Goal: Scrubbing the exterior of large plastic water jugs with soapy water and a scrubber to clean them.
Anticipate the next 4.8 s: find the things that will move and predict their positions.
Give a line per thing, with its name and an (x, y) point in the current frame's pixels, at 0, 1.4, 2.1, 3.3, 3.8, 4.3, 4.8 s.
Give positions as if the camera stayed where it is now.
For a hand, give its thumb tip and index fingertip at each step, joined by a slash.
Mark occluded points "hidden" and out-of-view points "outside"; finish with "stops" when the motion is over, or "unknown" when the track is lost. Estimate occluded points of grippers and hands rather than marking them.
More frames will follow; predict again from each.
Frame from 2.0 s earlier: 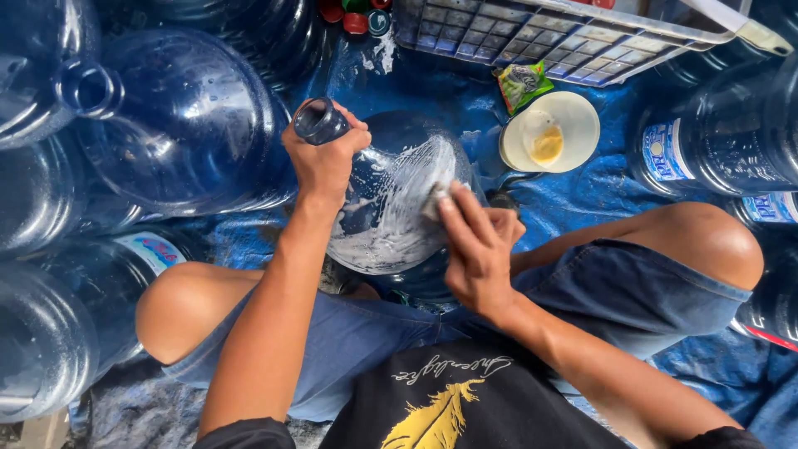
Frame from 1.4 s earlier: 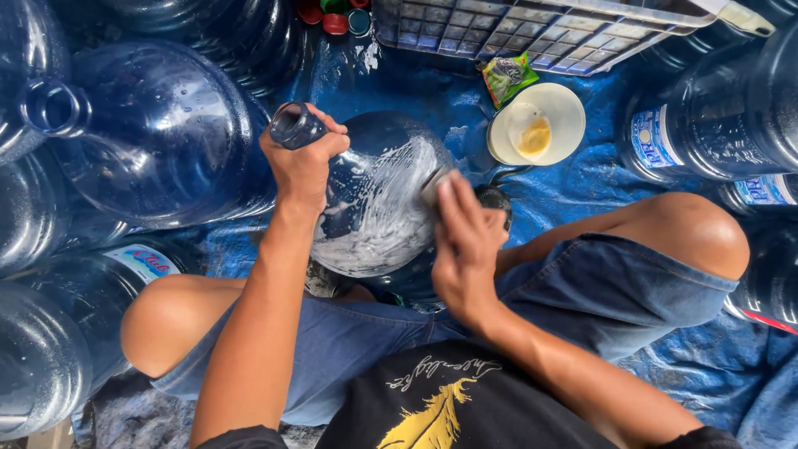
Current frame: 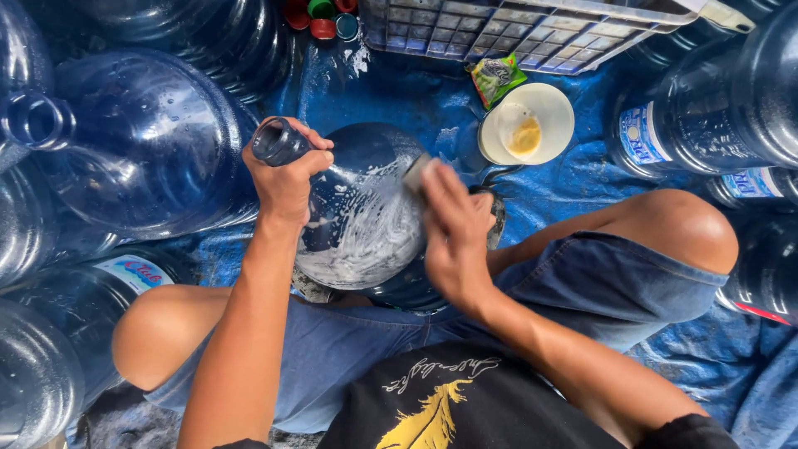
large blue plastic water jug: (368, 206) (363, 207) (365, 204) (373, 205) (374, 190) (374, 184) (371, 183)
small dark scrub brush: (418, 173) (423, 180) (433, 183) (496, 129) (528, 125) (546, 118) (426, 148)
left hand: (331, 157)/(309, 139) (318, 139)/(288, 126) (324, 141)/(298, 126) (333, 147)/(304, 126) (317, 132)/(286, 97) (315, 124)/(256, 88) (316, 115)/(252, 97)
right hand: (426, 214)/(420, 173) (427, 209)/(420, 176) (439, 219)/(429, 180) (515, 157)/(486, 120) (522, 140)/(523, 139) (566, 123)/(541, 103) (430, 165)/(435, 126)

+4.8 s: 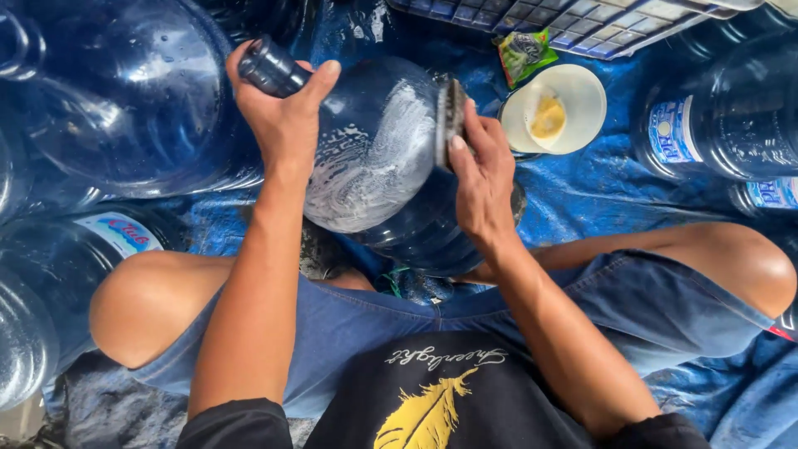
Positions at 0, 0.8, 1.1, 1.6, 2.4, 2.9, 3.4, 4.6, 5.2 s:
large blue plastic water jug: (384, 156) (378, 164) (381, 166) (382, 176) (388, 179) (385, 177) (382, 181) (388, 171) (384, 170)
small dark scrub brush: (450, 123) (450, 162) (422, 188) (458, 145) (454, 126) (455, 167) (431, 196) (408, 168) (399, 160)
left hand: (334, 75)/(265, 45) (326, 89)/(281, 56) (329, 90)/(294, 62) (344, 102)/(312, 68) (352, 107)/(320, 70) (349, 107)/(317, 71) (347, 122)/(322, 85) (351, 100)/(318, 66) (353, 97)/(318, 66)
right hand: (454, 142)/(462, 100) (453, 194)/(454, 147) (443, 210)/(437, 167) (468, 183)/(457, 136) (463, 166)/(451, 115) (456, 209)/(464, 164) (452, 219)/(443, 176) (458, 204)/(414, 150) (439, 213)/(402, 156)

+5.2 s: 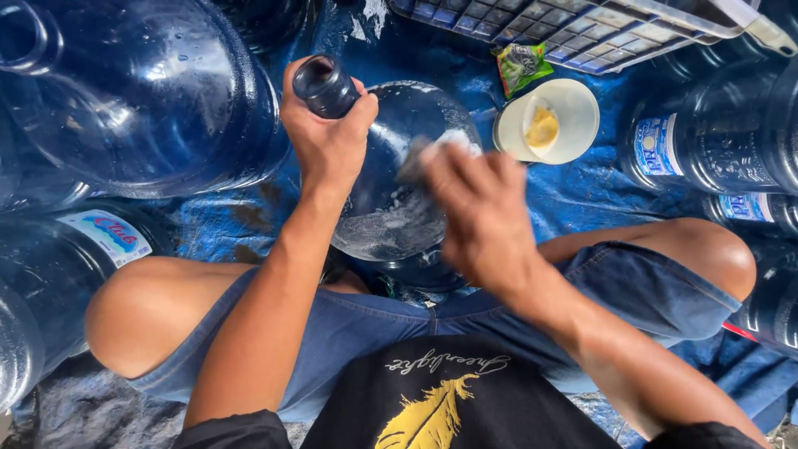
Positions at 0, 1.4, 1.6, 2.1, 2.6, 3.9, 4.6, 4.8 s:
small dark scrub brush: (415, 162) (453, 118) (380, 187) (427, 117) (403, 97) (486, 132) (490, 193) (438, 242)
left hand: (368, 98)/(337, 66) (384, 113)/(370, 83) (381, 110)/(365, 75) (378, 112)/(353, 87) (376, 111)/(361, 78) (368, 106)/(330, 82) (364, 102)/(330, 76) (361, 102)/(335, 84)
right hand: (451, 216)/(419, 158) (465, 158)/(445, 110) (427, 216)/(385, 160) (459, 148)/(427, 106) (425, 119)/(415, 83) (491, 171)/(487, 127) (476, 228)/(490, 194) (455, 250)/(451, 231)

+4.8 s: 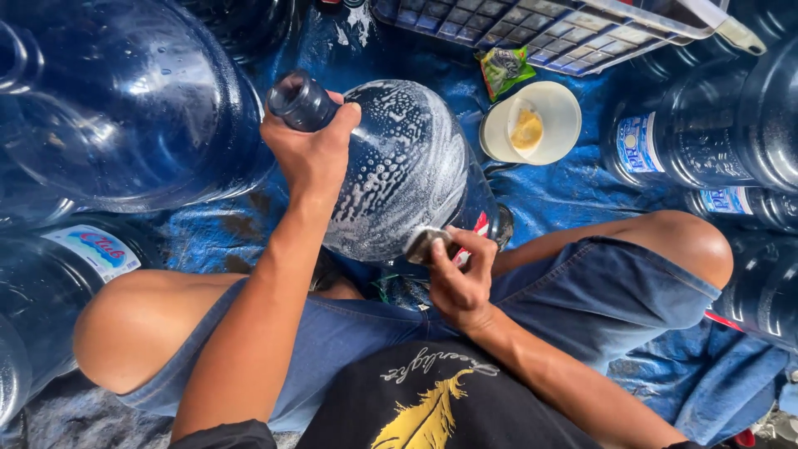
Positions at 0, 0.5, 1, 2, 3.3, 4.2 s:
small dark scrub brush: (426, 244) (460, 199) (458, 157) (462, 165) (435, 110) (431, 208)
left hand: (347, 107)/(320, 89) (340, 110)/(321, 89) (339, 125)/(317, 95) (334, 141)/(318, 103) (345, 127)/(327, 96) (340, 135)/(319, 99)
right hand: (444, 252)/(439, 233) (468, 226)/(464, 187) (463, 199)/(460, 160) (471, 198)/(461, 160) (454, 152)/(433, 108) (447, 219)/(445, 193)

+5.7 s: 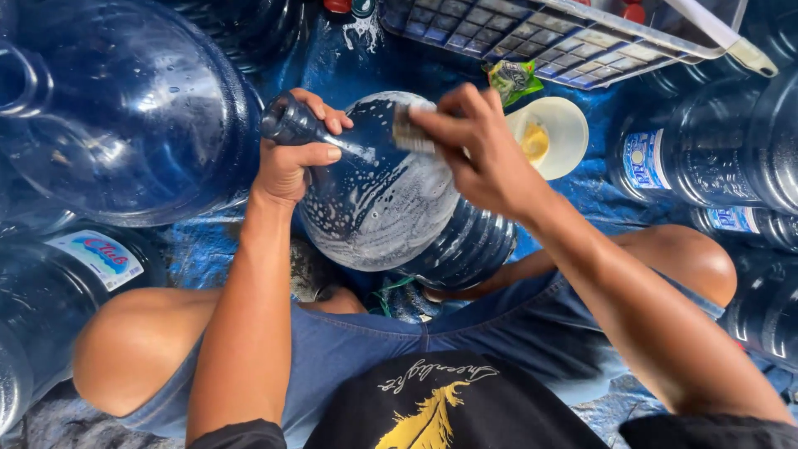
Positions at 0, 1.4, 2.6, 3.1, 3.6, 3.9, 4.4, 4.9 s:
large blue plastic water jug: (389, 185) (387, 181) (391, 164) (408, 166) (381, 159) (403, 166) (375, 169) (378, 169)
small dark scrub brush: (413, 127) (448, 115) (499, 146) (468, 105) (470, 140) (458, 110) (457, 194) (477, 143)
left hand: (346, 158)/(318, 120) (329, 113)/(299, 88) (299, 109)/(261, 102) (322, 111)/(295, 104) (295, 98)/(241, 118) (334, 133)/(298, 128) (280, 136)/(234, 142) (288, 137)/(244, 135)
right hand: (445, 149)/(412, 115) (452, 145)/(451, 112) (515, 160)/(518, 156) (491, 118)/(488, 95) (456, 170)/(473, 141) (468, 127)/(469, 101) (442, 216)/(468, 187) (467, 177)/(485, 141)

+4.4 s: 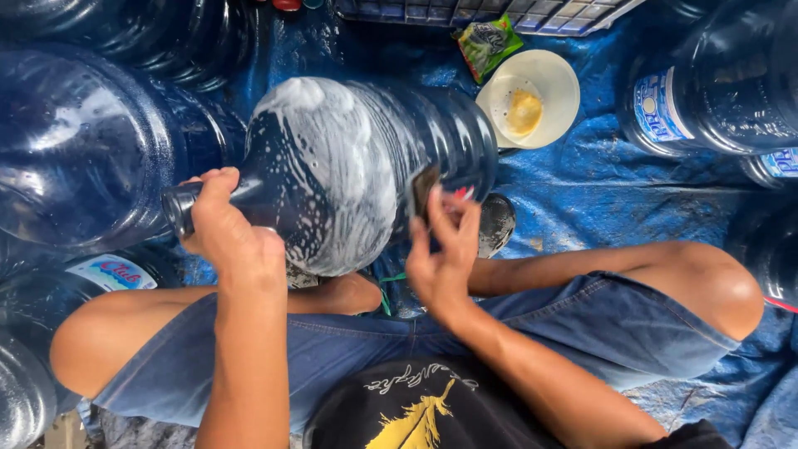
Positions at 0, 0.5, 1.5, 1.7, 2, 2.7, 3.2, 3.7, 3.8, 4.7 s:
large blue plastic water jug: (343, 172) (342, 174) (331, 169) stops
small dark scrub brush: (424, 192) (433, 133) (416, 163) (417, 152) (419, 136) (403, 174) (402, 126) (398, 115) (390, 102) (410, 127)
left hand: (229, 164)/(189, 178) (236, 164)/(192, 172) (243, 157)/(190, 137) (230, 140)/(179, 130) (226, 136)/(175, 138) (229, 157)/(173, 144) (242, 162)/(184, 144) (242, 169)/(195, 148) (240, 169)/(192, 148) (226, 127)/(177, 125)
right hand: (414, 216)/(431, 185) (433, 170)/(437, 131) (425, 192)/(418, 160) (420, 192)/(418, 154) (424, 176)/(424, 139) (417, 199)/(403, 161) (419, 169)/(406, 130) (403, 150)/(409, 115) (402, 142)/(406, 107) (420, 170)/(416, 127)

